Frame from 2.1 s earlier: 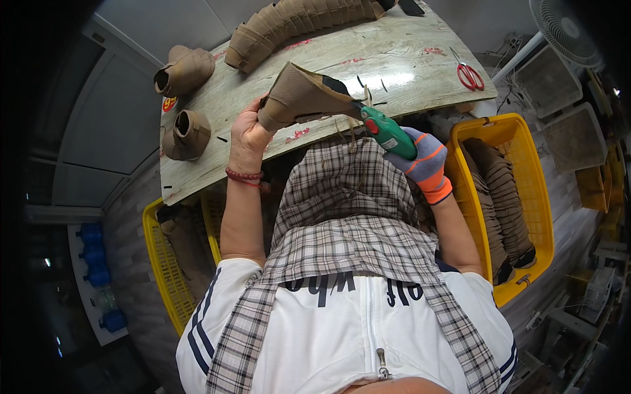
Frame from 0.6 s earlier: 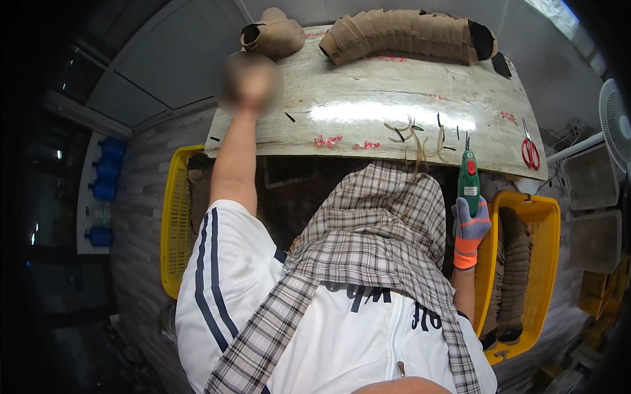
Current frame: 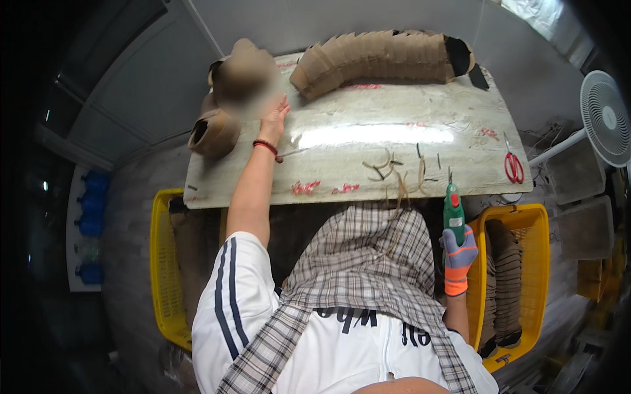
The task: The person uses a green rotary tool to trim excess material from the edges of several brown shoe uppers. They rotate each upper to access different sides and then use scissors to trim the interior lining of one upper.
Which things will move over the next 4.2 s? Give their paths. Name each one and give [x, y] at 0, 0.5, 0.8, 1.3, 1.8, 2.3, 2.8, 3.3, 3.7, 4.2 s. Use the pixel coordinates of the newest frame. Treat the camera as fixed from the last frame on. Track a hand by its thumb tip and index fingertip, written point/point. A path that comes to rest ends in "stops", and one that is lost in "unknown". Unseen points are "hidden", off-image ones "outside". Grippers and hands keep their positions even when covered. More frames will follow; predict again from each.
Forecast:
green electric trimming tool: [454, 217] [439, 204] [411, 193] [423, 205] [437, 195] [454, 195] [451, 217] [441, 221] [440, 226] [426, 230]
brown shoe upper: [310, 77] [303, 91] [307, 128] [364, 152] [381, 136] [387, 148] [355, 154] stops
brown shoe upper: hidden [317, 86] [330, 116] [386, 139] [406, 129] [421, 126] [378, 148] [379, 151] [383, 151] [382, 144]
left hand: [280, 95]/[282, 95] [306, 101]/[303, 93] [284, 140]/[289, 121] [350, 165]/[354, 144] [374, 190]/[373, 178] [365, 203]/[365, 187] [307, 132]/[327, 127] [309, 136]/[326, 133] [318, 136]/[331, 133] [317, 128]/[334, 130]
right hand: [445, 231]/[453, 225] [430, 223]/[442, 214] [402, 216]/[418, 200] [413, 228]/[427, 213] [429, 216]/[430, 218] [451, 211]/[444, 213] [444, 231]/[459, 222] [433, 240]/[453, 223] [432, 244]/[450, 227] [421, 253]/[438, 228]

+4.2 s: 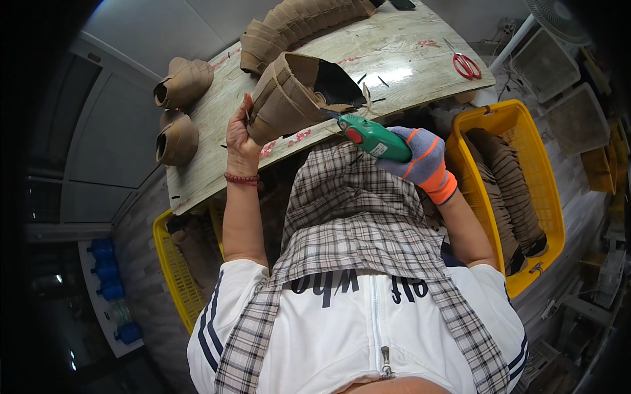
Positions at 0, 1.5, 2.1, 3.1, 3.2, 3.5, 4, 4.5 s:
green electric trimming tool: [375, 139] [358, 120] [390, 108] [369, 108] [369, 107] [376, 99] [390, 90] [397, 91]
brown shoe upper: [289, 101] [282, 100] [218, 110] [303, 78] [304, 78] [308, 69] [324, 77] [329, 71]
brown shoe upper: [308, 84] [301, 82] [230, 119] [220, 112] stops
left hand: [245, 96]/[260, 90] [268, 115]/[271, 95] [234, 117]/[218, 124] [304, 98]/[300, 82] [308, 100]/[305, 86] [322, 117]/[319, 106] [323, 132]/[322, 120] [329, 130]/[331, 120]
right hand: [381, 164]/[386, 132] [358, 142]/[364, 136] [390, 125]/[394, 128] [369, 129]/[375, 127] [369, 127]/[375, 127] [378, 115]/[380, 123] [396, 103]/[393, 117] [404, 103]/[398, 116]

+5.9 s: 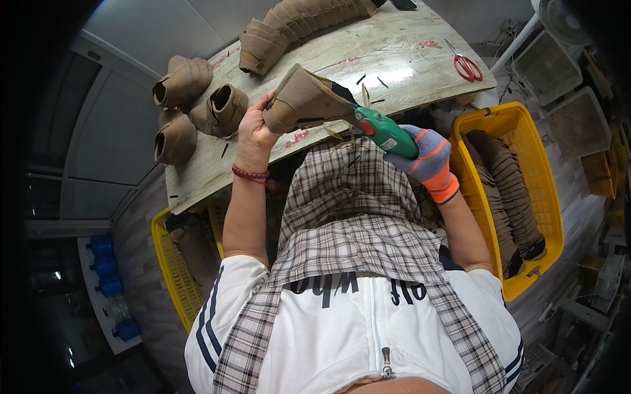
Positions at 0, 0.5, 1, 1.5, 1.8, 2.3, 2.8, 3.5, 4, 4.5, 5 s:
green electric trimming tool: [385, 132] [376, 121] [409, 112] [420, 123] [421, 125] [406, 126] [361, 110] [398, 97] [406, 91] [418, 114] [407, 130]
brown shoe upper: [304, 99] [299, 82] [236, 73] [208, 102] [208, 109] stops
brown shoe upper: [258, 49] [258, 49] [258, 49] [258, 49] [258, 49] [263, 55] [266, 88] [313, 67] [317, 76] [295, 97] [297, 104]
brown shoe upper: hidden hidden hidden hidden hidden [272, 44] [280, 70] [335, 49] [344, 57] [314, 85] [314, 94]
brown shoe upper: hidden hidden hidden hidden hidden [276, 33] [288, 53] [352, 38] [364, 42] [331, 74] [335, 83]
left hand: [265, 94]/[278, 85] [270, 84]/[280, 68] [264, 92]/[257, 90] [208, 108]/[208, 106] [246, 84]/[245, 80] [271, 65]/[268, 60] [254, 115]/[254, 94] [328, 130]/[319, 114] [323, 139]/[317, 125] [251, 104]/[266, 93] [250, 108]/[260, 97]
right hand: [386, 155]/[397, 130] [375, 147]/[386, 127] [407, 133]/[410, 126] [419, 141]/[423, 138] [418, 142]/[422, 139] [404, 144]/[410, 139] [360, 131]/[374, 117] [398, 115]/[400, 121] [413, 104]/[407, 118] [414, 131]/[425, 124] [403, 150]/[418, 129]

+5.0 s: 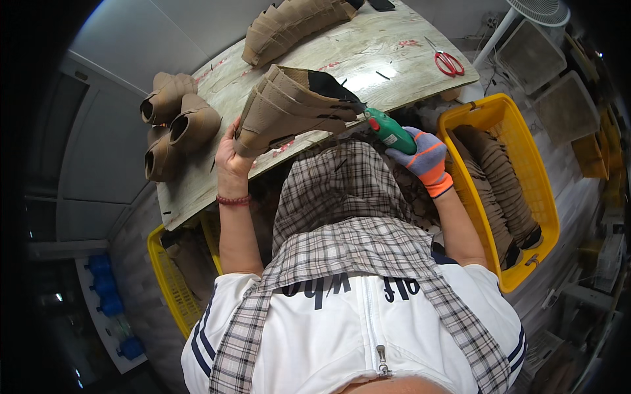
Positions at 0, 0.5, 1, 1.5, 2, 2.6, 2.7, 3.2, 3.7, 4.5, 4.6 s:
green electric trimming tool: [389, 131] [387, 131] [373, 131] [354, 116] [385, 113] [371, 105] [361, 100] [359, 114] [367, 112] [377, 95] [380, 93]
brown shoe upper: [279, 114] [286, 115] [284, 111] [271, 100] [190, 48] [166, 54] [191, 59] [278, 87] [288, 89] [301, 70] [302, 70]
brown shoe upper: [296, 102] [302, 104] [299, 97] [285, 83] [206, 50] [180, 39] [203, 40] [300, 68] [311, 70] [329, 50] [330, 48]
brown shoe upper: [314, 91] [321, 91] [318, 85] [298, 68] [214, 52] [214, 69] stops
left hand: [235, 121]/[243, 110] [244, 120]/[251, 110] [236, 117]/[249, 105] [244, 122]/[246, 103] [200, 54]/[191, 56] [179, 64]/[176, 63] [188, 75]/[186, 69] [268, 100]/[267, 87] [279, 105]/[278, 91] [317, 126]/[313, 119] [317, 128]/[312, 121]
right hand: [388, 151]/[401, 129] [385, 151]/[398, 130] [370, 152]/[382, 128] [351, 141]/[363, 123] [383, 135]/[391, 124] [370, 127]/[379, 118] [359, 122]/[368, 113] [357, 137]/[371, 123] [364, 134]/[380, 123] [376, 109]/[379, 119] [381, 105]/[382, 117]

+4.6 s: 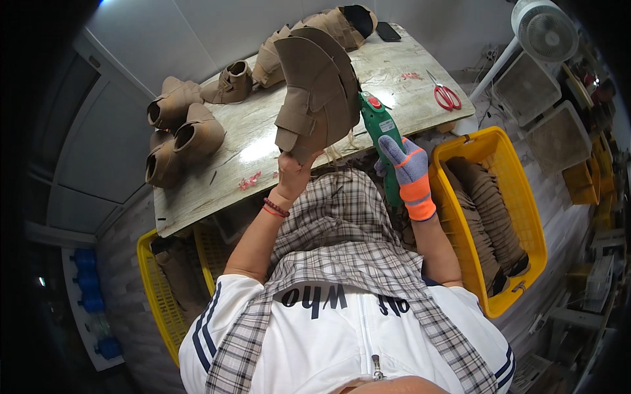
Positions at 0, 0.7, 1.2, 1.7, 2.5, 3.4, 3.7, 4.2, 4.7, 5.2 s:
green electric trimming tool: [383, 125] [395, 144] [387, 154] [373, 156] [359, 130] [378, 119] [390, 112] [382, 151] [383, 151] [375, 152]
brown shoe upper: [313, 97] [286, 117] [290, 118] [290, 116] [265, 79] [316, 82] [322, 94] [277, 112] [289, 112] [297, 113]
brown shoe upper: [339, 77] [307, 103] [309, 106] [310, 103] [221, 80] stops
left hand: [319, 154]/[315, 146] [244, 113]/[259, 103] [244, 116]/[254, 108] [246, 113]/[257, 106] [250, 93]/[250, 81] [315, 136]/[315, 130] [305, 149]/[309, 142] [235, 106]/[241, 101] [245, 108]/[246, 105] [258, 106]/[264, 102]
right hand: [383, 137]/[382, 149] [391, 160]/[403, 153] [385, 174]/[399, 153] [370, 177]/[385, 155] [353, 153]/[370, 139] [377, 136]/[378, 141] [394, 127]/[388, 135] [377, 173]/[395, 153] [381, 170]/[397, 150] [371, 172]/[387, 150]

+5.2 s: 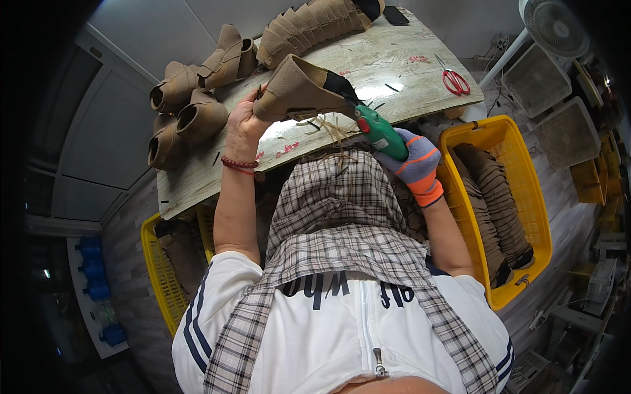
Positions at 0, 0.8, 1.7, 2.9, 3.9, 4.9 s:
green electric trimming tool: [381, 132] [398, 136] [388, 131] [366, 115] [415, 113] [388, 140]
brown shoe upper: [299, 91] [206, 47] stops
bunch of nested brown shoe uppers: [285, 37] [285, 37] [253, 48] [278, 82] [292, 94] [304, 103]
left hand: [261, 86]/[266, 81] [217, 36]/[211, 35] [266, 87]/[262, 78] [288, 135]/[283, 121] [253, 109]/[268, 97] [243, 109]/[258, 100]
right hand: [376, 153]/[393, 131] [388, 157]/[405, 141] [382, 150]/[395, 138] [357, 139]/[374, 125] [409, 127]/[415, 126] [384, 160]/[400, 139]

